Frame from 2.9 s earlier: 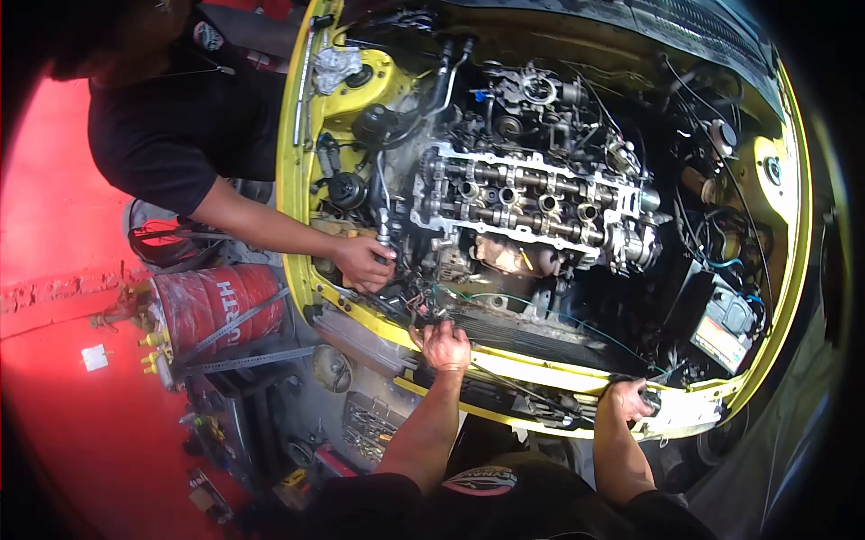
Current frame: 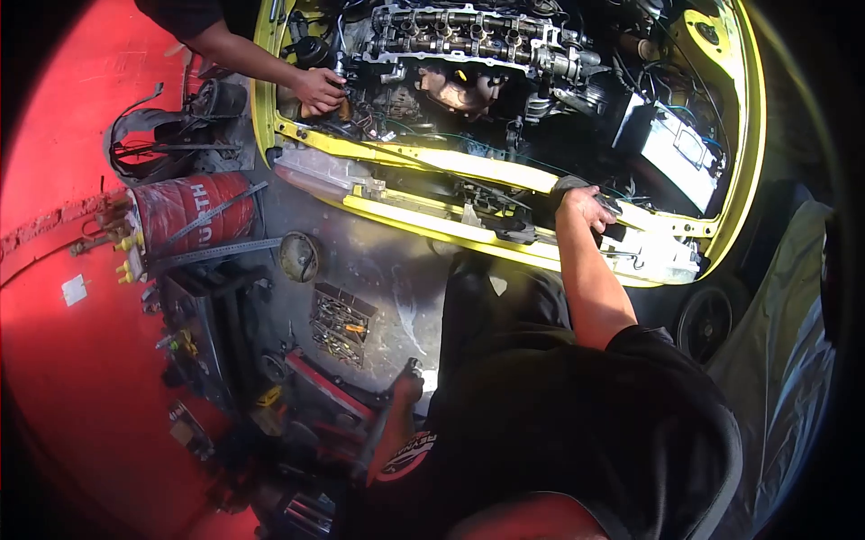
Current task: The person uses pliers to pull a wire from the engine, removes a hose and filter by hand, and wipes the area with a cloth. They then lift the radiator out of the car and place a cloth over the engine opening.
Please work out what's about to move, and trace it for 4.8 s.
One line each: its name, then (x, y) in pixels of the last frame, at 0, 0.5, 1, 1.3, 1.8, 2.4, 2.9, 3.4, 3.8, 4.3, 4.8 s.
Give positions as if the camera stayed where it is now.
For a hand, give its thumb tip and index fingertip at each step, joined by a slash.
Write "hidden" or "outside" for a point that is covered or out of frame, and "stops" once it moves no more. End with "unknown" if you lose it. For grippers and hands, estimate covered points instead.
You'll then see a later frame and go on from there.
dark gray rag: hidden (522, 196) (523, 280) (455, 266) (266, 207) (317, 228) (266, 201) (266, 226) (226, 160) (255, 137) (308, 136)
left hand: (421, 383)/(419, 374) (402, 352)/(403, 349) (361, 388)/(367, 388) (335, 372)/(338, 374) (276, 365)/(283, 365) (213, 237)/(217, 239) (207, 162)/(212, 160) (214, 107)/(218, 108) (221, 43)/(227, 40) outside outside

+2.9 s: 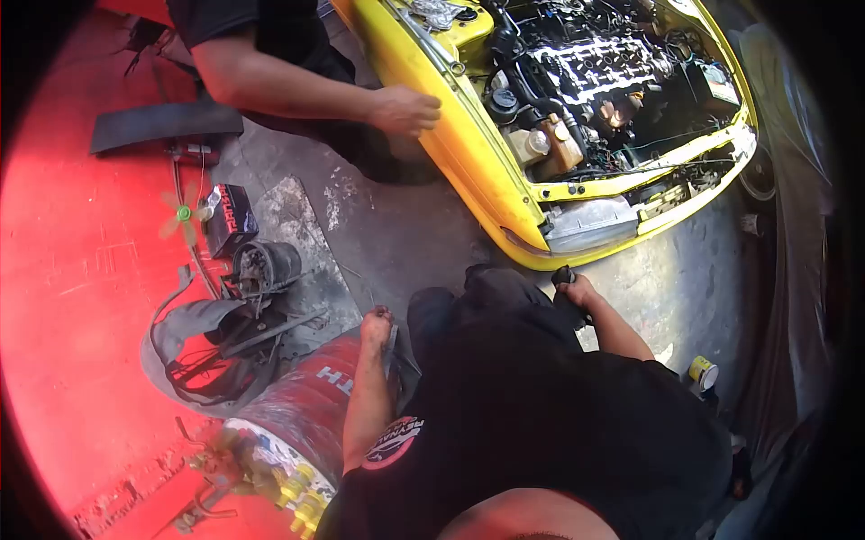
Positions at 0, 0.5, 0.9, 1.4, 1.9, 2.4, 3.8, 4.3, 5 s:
dark gray rag: (565, 286) (551, 323) (468, 276) (541, 211) (583, 189) (587, 204) (587, 210) (588, 209) (588, 224)
left hand: (386, 312)/(386, 309) (353, 235)/(355, 236) (341, 128)/(344, 126) outside outside stops
right hand: (558, 287)/(564, 281) (550, 313)/(559, 313) (460, 272)/(483, 278) (546, 201)/(561, 217) (583, 176)/(592, 203) (584, 191)/(591, 216) (584, 194)/(590, 226) (585, 195)/(589, 223) (582, 209)/(587, 238)

